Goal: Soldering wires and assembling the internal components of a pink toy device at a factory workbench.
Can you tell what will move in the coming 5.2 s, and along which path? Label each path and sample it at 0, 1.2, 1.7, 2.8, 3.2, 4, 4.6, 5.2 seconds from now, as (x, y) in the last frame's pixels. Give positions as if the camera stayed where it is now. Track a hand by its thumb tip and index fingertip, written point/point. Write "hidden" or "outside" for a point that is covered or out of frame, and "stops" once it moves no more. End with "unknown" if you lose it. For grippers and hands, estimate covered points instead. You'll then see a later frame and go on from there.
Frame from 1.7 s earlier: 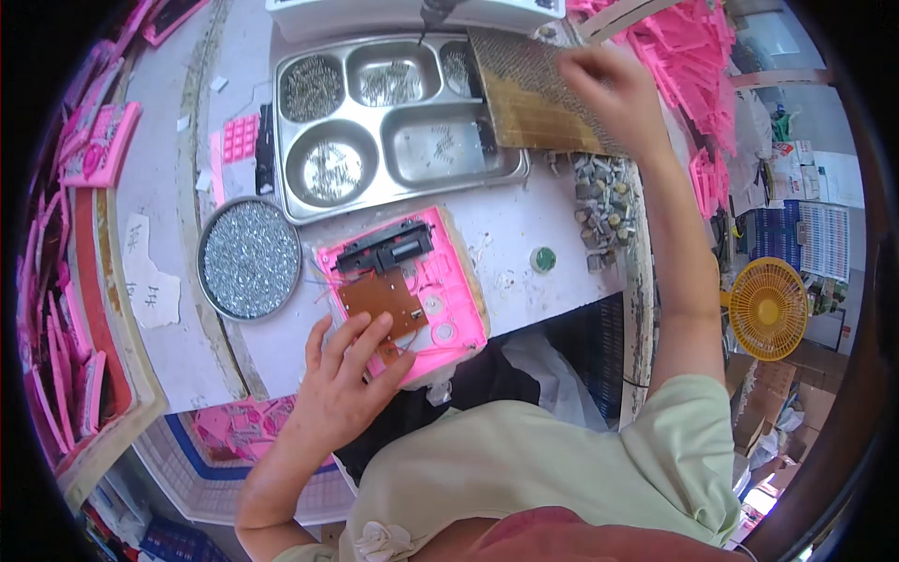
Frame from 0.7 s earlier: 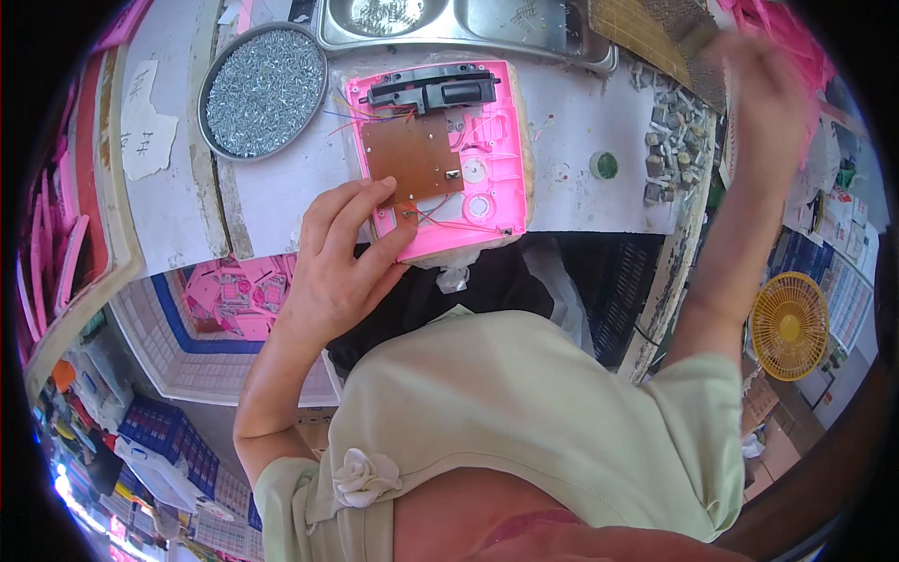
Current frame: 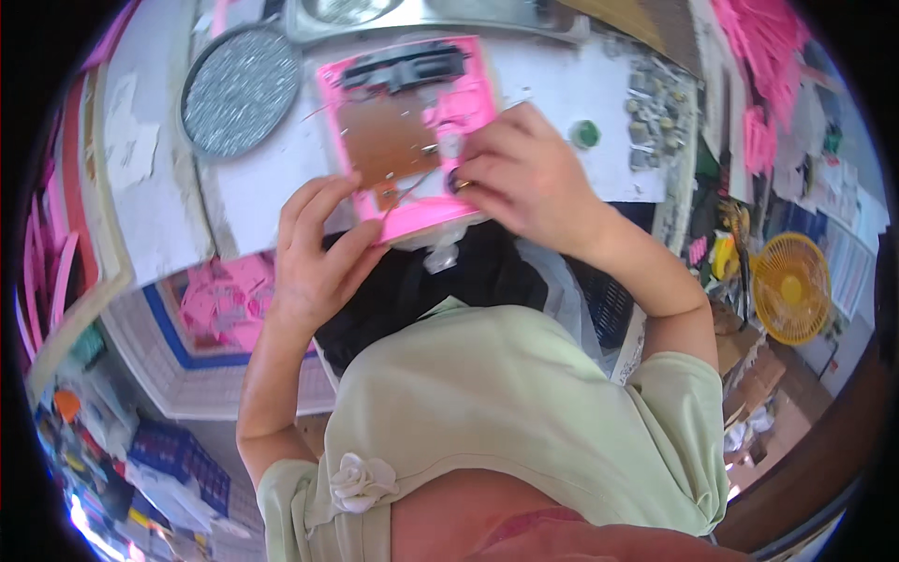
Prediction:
bunch of white plastic parts: hidden hidden hidden (710, 349) (714, 362) (698, 258) (612, 71) (570, 69)
left hand: (371, 245)/(371, 222) (377, 231)/(381, 196) (344, 256)/(355, 240) (330, 242)/(333, 220) (337, 243)/(337, 223) (354, 259)/(355, 247) (328, 296)/(323, 282) (339, 244)/(343, 224)
right hand: (471, 195)/(463, 173) (726, 351)/(733, 345) (692, 347)/(714, 330) (696, 348)/(723, 339) (706, 359)/(730, 360) (763, 396)/(768, 391) (585, 75)/(598, 53) (586, 91)/(574, 64)

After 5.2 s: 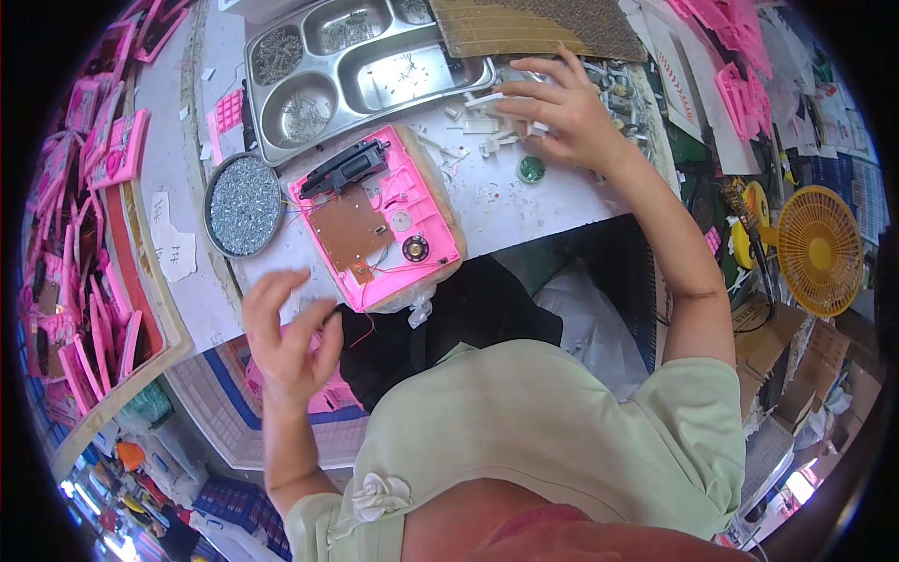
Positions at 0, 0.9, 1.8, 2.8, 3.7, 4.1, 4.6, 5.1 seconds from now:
white plastic plunger piece: hidden (467, 182) (446, 288) (503, 250) (405, 216) (400, 219) (410, 216) (410, 216)
small metal coil spring: hidden hidden hidden (471, 274) (388, 223) stops
small grey motor: hidden hidden hidden hidden hidden hidden (591, 149) (516, 174)
left hand: (331, 313)/(325, 299) (419, 244)/(441, 234) (424, 293)/(434, 298) (421, 204)/(407, 203) (378, 227)/(374, 217) (377, 234)/(374, 225) (365, 249)/(358, 222) (509, 185)/(498, 167)
right hand: (530, 127)/(504, 107) (498, 173)/(399, 164) (473, 307)/(443, 275) (517, 265)/(497, 233) (445, 220)/(417, 201) (432, 239)/(415, 222) (591, 157)/(600, 142) (526, 191)/(530, 171)

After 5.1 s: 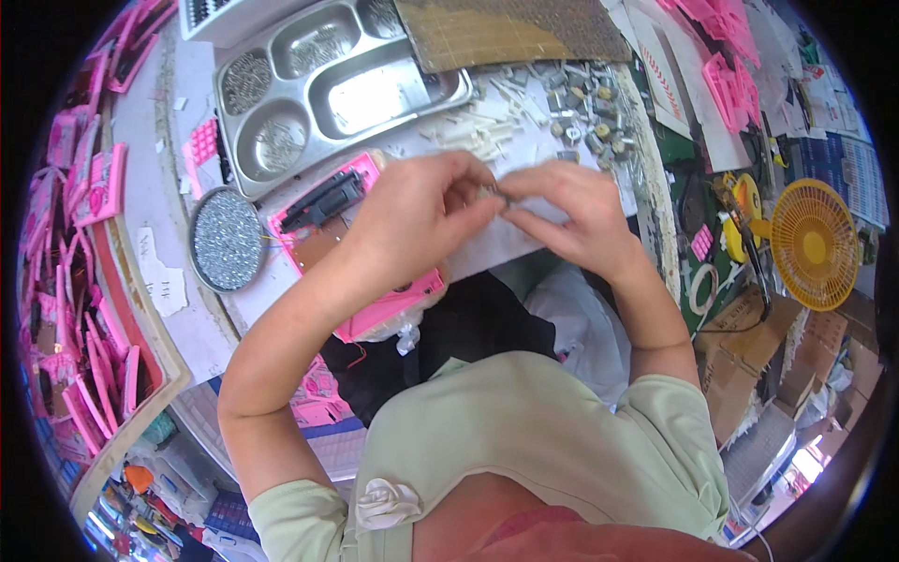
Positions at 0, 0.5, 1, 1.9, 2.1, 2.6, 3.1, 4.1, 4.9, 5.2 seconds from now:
small grey motor: (499, 195) (540, 220) (544, 215) (562, 212) (565, 182) (521, 175) (435, 269) (420, 303) (459, 240) (428, 204)
left hand: (492, 208)/(480, 188) (395, 29)/(385, 26) (387, 2)/outside (386, 1)/(376, 11) outside (430, 133)/(430, 126) (428, 304)/(410, 282) (399, 311)/(382, 306) (376, 242)/(362, 220) (392, 254)/(387, 240)
right hand: (509, 211)/(512, 193) (547, 247)/(534, 187) (550, 240)/(536, 191) (566, 238)/(557, 188) (567, 207)/(560, 169) (531, 182)/(514, 158) (447, 294)/(419, 247) (423, 310)/(403, 295) (467, 258)/(449, 233) (439, 221)/(424, 194)

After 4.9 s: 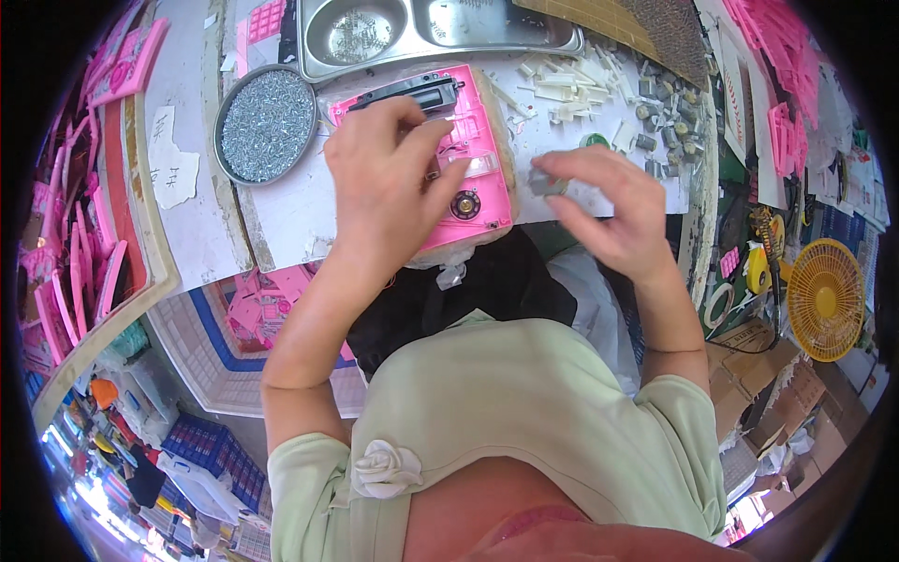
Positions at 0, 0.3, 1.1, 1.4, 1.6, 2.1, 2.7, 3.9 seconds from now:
small grey motor: (548, 180) (520, 136) (471, 129) hidden hidden hidden (466, 127) (466, 127)
thin yellow wires: hidden hidden (384, 145) (380, 158) (376, 158) (442, 120) (455, 111) hidden
left hand: (449, 159)/(444, 130) (462, 177)/(466, 159) (382, 179)/(378, 167) (385, 178)/(378, 168) (377, 182)/(370, 166) (439, 139)/(445, 106) (442, 123)/(444, 117) (430, 144)/(430, 142)
right hand: (549, 201)/(545, 168) (528, 156)/(520, 124) (490, 132)/(483, 111) (422, 146)/(402, 132) (416, 138)/(399, 129) (464, 128)/(463, 114) (486, 118)/(489, 103) (478, 135)/(488, 128)

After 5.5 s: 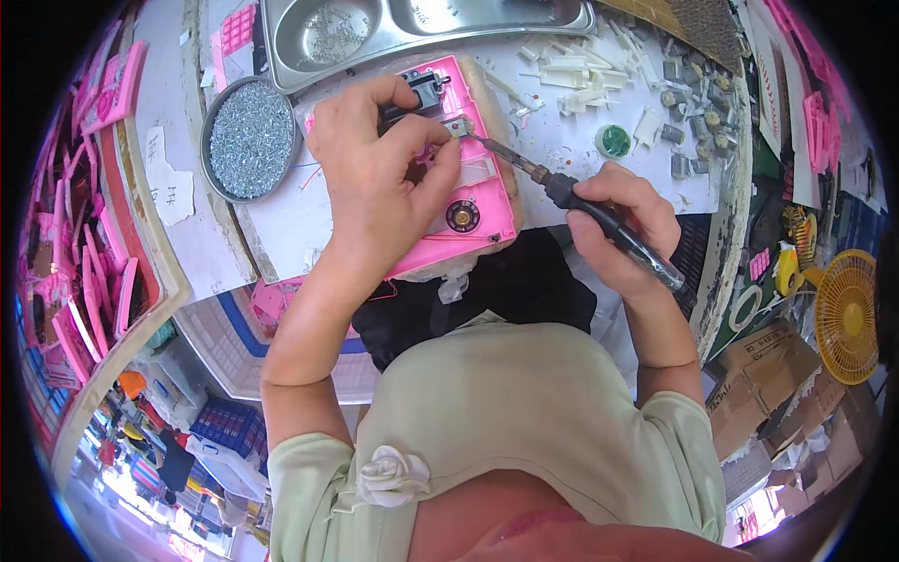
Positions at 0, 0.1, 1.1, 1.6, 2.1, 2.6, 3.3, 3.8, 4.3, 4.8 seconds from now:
black soldering iron: (583, 204) (583, 203) (575, 213) (590, 210) (604, 211) (592, 206) (570, 193) (598, 188) (608, 197) (604, 177)
thin yellow wires: (452, 138) (452, 137) (454, 136) hidden hidden hidden hidden hidden hidden (416, 141)
left hand: (446, 147)/(439, 140) (446, 146)/(439, 139) (444, 142)/(438, 141) (445, 146)/(438, 143) (443, 151)/(436, 145) (447, 145)/(440, 136) (449, 136)/(442, 134) (449, 130)/(441, 131) (455, 134)/(440, 130) (341, 192)/(328, 169)
right hand: (566, 214)/(578, 186) (566, 213)/(578, 185) (563, 221)/(575, 197) (573, 218)/(592, 193) (585, 217)/(606, 194) (572, 211)/(593, 187) (554, 197)/(567, 173) (586, 198)/(596, 178) (594, 202)/(606, 184) (584, 184)/(602, 155)

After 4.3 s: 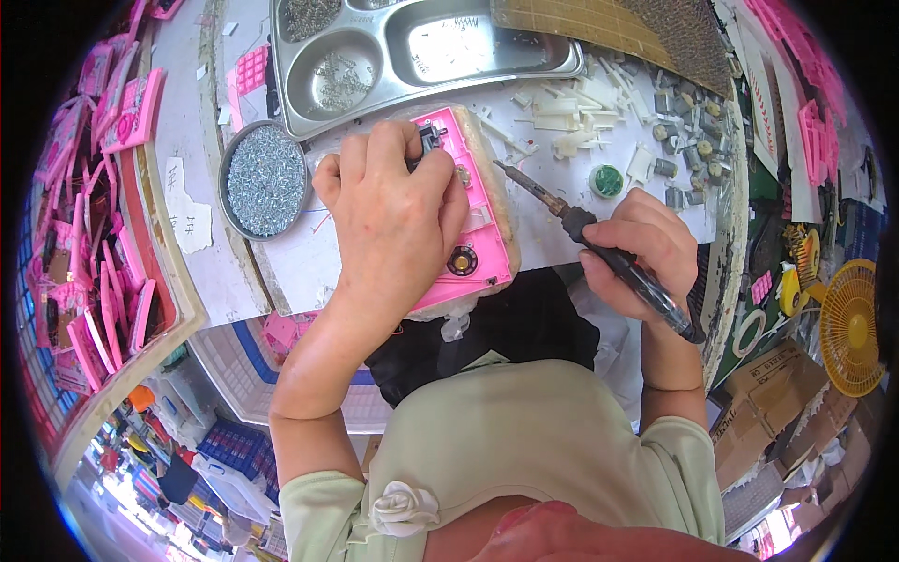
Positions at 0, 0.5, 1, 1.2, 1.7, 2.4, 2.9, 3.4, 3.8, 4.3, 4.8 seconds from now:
black soldering iron: (596, 239) (587, 221) (437, 137) (426, 132) (418, 137) (436, 173) (433, 171) (528, 219) (507, 239) stops
thin red and blue wires: hidden (366, 204) (400, 188) (398, 180) (394, 180) (392, 182) (401, 189) (399, 179) stops
left hand: (454, 182)/(439, 180) (350, 236)/(337, 214) (394, 193)/(394, 182) (396, 189)/(396, 175) (397, 192)/(404, 183) (379, 189)/(374, 185) (394, 189)/(380, 186) stops
right hand: (585, 244)/(592, 227) (572, 229)/(585, 202) (420, 192)/(389, 117) (410, 184)/(376, 112) (409, 179)/(365, 119) (436, 202)/(393, 167) (425, 199)/(389, 167) (504, 228)/(511, 190) (497, 247)/(486, 225) (493, 238)/(475, 228) (497, 241)/(477, 229)

